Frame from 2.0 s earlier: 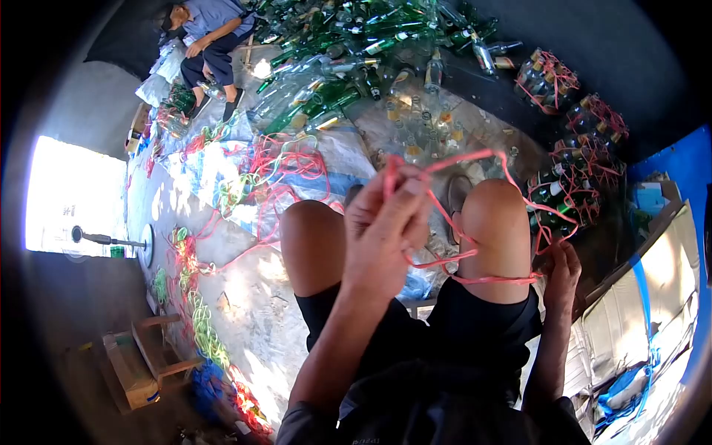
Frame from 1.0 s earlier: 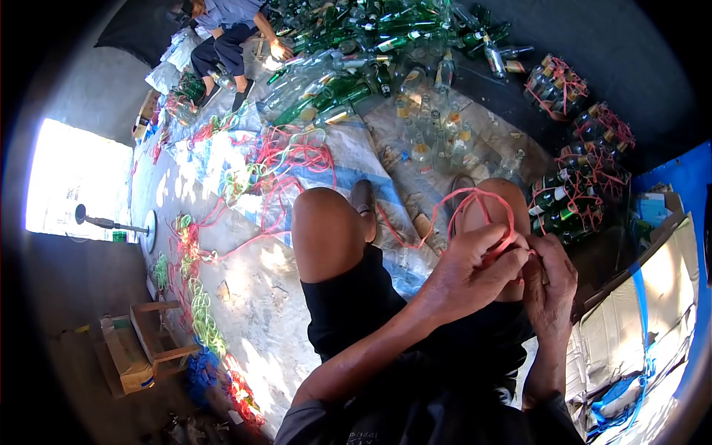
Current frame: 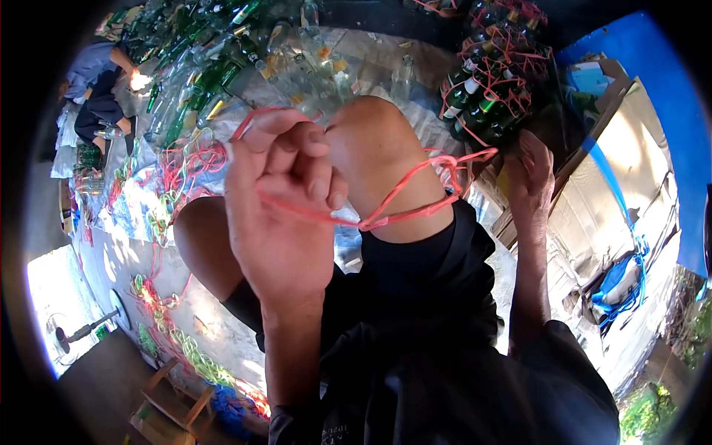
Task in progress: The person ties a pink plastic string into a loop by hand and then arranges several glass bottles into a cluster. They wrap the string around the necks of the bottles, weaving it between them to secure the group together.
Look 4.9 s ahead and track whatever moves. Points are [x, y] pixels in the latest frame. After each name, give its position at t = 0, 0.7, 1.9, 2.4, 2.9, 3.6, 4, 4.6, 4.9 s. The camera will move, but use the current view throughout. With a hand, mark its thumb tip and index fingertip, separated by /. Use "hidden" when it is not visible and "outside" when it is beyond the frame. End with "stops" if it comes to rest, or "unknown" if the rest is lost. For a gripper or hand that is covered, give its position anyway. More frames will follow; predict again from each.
pink plastic string: [384, 214] [366, 182] [418, 162] [420, 160] [412, 164] [367, 197] [376, 193] [416, 146] [412, 142]
left hand: [224, 152]/[287, 106] [201, 147]/[257, 98] [224, 156]/[277, 123] [238, 146]/[291, 120] [270, 148]/[326, 125] [303, 157]/[358, 147] [342, 189]/[315, 155] [308, 187]/[309, 188] [276, 182]/[277, 185]
right hand: [517, 154]/[523, 135] [440, 216]/[442, 201] [591, 146]/[585, 145] [596, 153]/[592, 149] [525, 165]/[526, 157] [403, 219]/[401, 201] [421, 215]/[416, 199] [524, 142]/[511, 135] [569, 132]/[558, 124]

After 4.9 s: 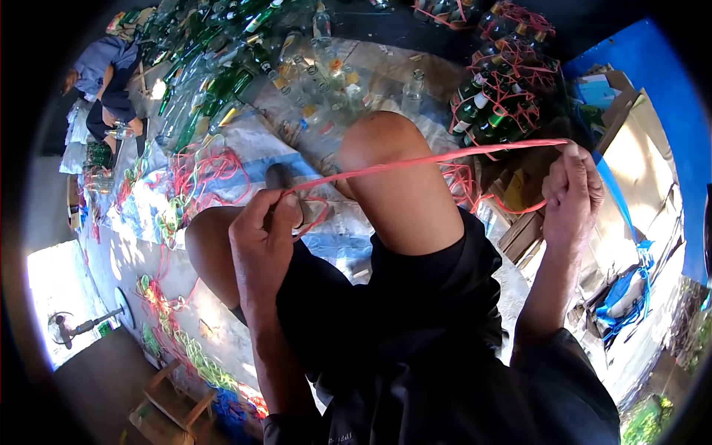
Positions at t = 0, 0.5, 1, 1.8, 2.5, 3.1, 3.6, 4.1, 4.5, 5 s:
pink plastic string: [423, 161] [405, 163] [401, 213] [442, 185] [405, 204] [404, 238] [423, 162] [380, 103] [331, 93] [339, 111]
left hand: [290, 196]/[291, 199] [287, 196]/[289, 200] [398, 217]/[390, 208] [359, 224]/[354, 224] [337, 244]/[335, 245] [358, 271]/[352, 261] [326, 178]/[329, 188] [268, 93]/[273, 115] [238, 80]/[244, 94] [280, 100]/[279, 110]
right hand: [574, 150]/[564, 143] [521, 172]/[526, 155] [415, 234]/[405, 196] [539, 163]/[531, 157] [517, 191]/[518, 157] [445, 226]/[437, 226] [516, 161]/[506, 169] [494, 142]/[485, 141] [442, 125]/[447, 148] [408, 114]/[425, 99]

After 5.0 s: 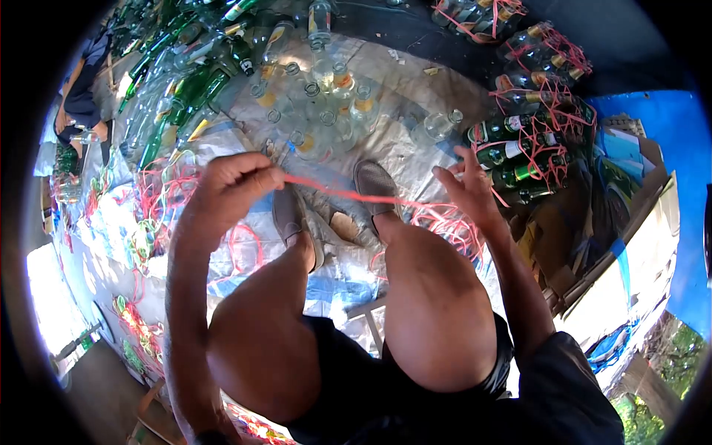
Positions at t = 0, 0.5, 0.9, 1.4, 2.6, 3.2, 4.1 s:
pink plastic string: [373, 199] [365, 174] [378, 187] [377, 177] [321, 97] [273, 38] [335, 73]
clear unlabelled glass bottle: [436, 127] [428, 124] [434, 101] [432, 100] [406, 86] stops
left hand: [279, 173]/[277, 187] [353, 175]/[346, 181] [372, 184]/[369, 189] [369, 175]/[366, 180] [246, 99]/[261, 105] [204, 92]/[213, 88] [266, 128]/[271, 129]
right hand: [439, 171]/[458, 149] [436, 113]/[444, 114] [443, 88]/[452, 92] [441, 85]/[457, 91] [410, 116]/[412, 120] [347, 23]/[344, 33] [357, 82]/[361, 92]

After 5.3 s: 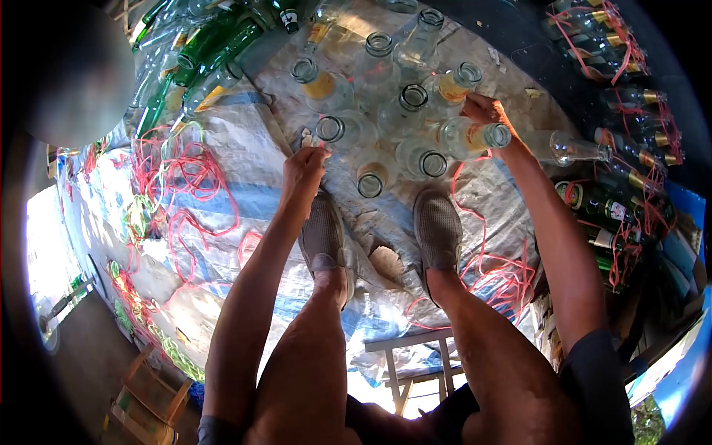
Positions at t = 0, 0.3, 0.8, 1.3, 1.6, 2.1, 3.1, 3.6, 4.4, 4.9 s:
pink plastic string: [458, 178] [457, 173] [450, 105] [451, 110] [457, 122] [394, 214] [479, 166] [483, 185] [461, 170] [472, 167]
left hand: [322, 152]/[329, 157] [327, 164]/[334, 167] [346, 184]/[353, 189] [368, 199]/[370, 208] [372, 206]/[379, 212] [405, 228]/[407, 234] [447, 198]/[450, 204] [465, 178]/[467, 180] [474, 170]/[481, 179] [464, 164]/[465, 169]
right hand: [458, 103]/[452, 102] [473, 129]/[464, 126] [480, 144]/[479, 160] [475, 154]/[471, 167] [474, 167]/[464, 175] [487, 179]/[476, 186] [486, 191]/[478, 202] [502, 195]/[504, 205] [488, 174]/[476, 180] [492, 157]/[484, 164]

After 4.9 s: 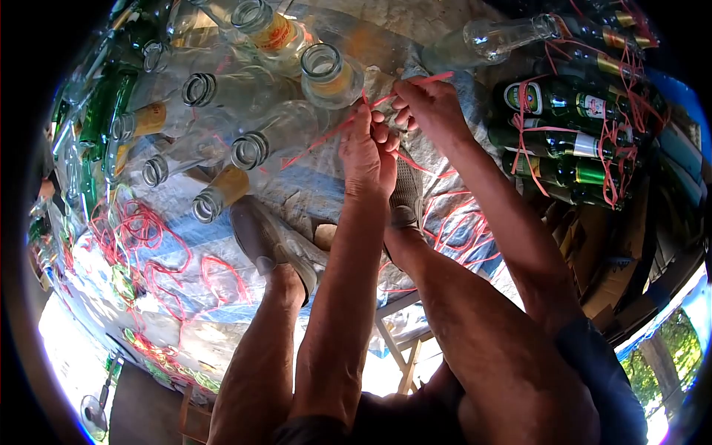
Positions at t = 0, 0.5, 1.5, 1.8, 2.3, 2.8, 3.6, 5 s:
pink plastic string: [376, 105] [377, 99] [340, 122] [340, 123] [335, 127] [365, 94] [372, 107] [377, 105]
left hand: [361, 106]/[366, 110] [367, 105]/[366, 103] [371, 100]/[369, 99] [367, 96]/[367, 101] [365, 94]/[367, 100] [370, 94]/[367, 108] [368, 101]/[371, 113] [354, 109]/[345, 120]
right hand: [397, 84]/[393, 95] [399, 78]/[393, 86] [371, 65]/[364, 71] [369, 86]/[362, 86] [367, 87]/[365, 95] [376, 95]/[366, 93] [391, 113]/[409, 117] [381, 47]/[376, 64]

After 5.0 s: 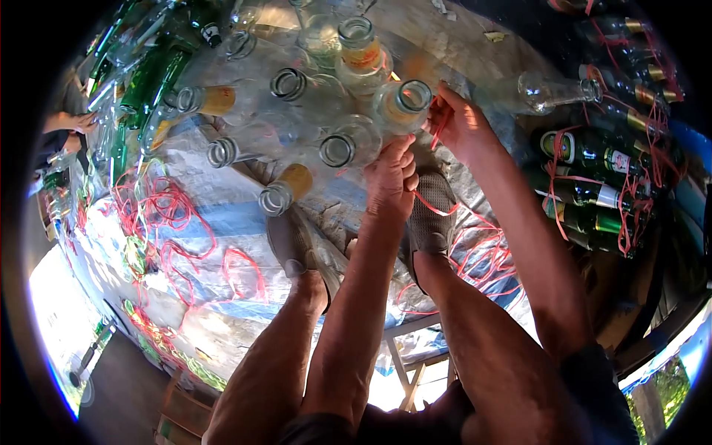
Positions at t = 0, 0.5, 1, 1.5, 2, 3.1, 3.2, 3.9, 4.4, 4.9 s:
pink plastic string: [432, 136] [425, 130] [425, 129] [428, 128] [418, 136] [410, 135] [410, 134] [400, 141] [400, 143] [427, 125]
left hand: [411, 136]/[401, 145] [408, 137]/[407, 143] [405, 138]/[405, 144] [417, 135]/[424, 135] [423, 138]/[432, 144] [415, 151]/[429, 154] [417, 149]/[431, 151] [412, 145]/[415, 140] [417, 147]/[417, 139] [418, 142]/[420, 135]
right hand: [442, 82]/[435, 97] [431, 75]/[426, 90] [428, 74]/[427, 88] [456, 125]/[455, 139] [439, 153]/[445, 171] [414, 131]/[411, 131] [414, 133]/[413, 134] stops

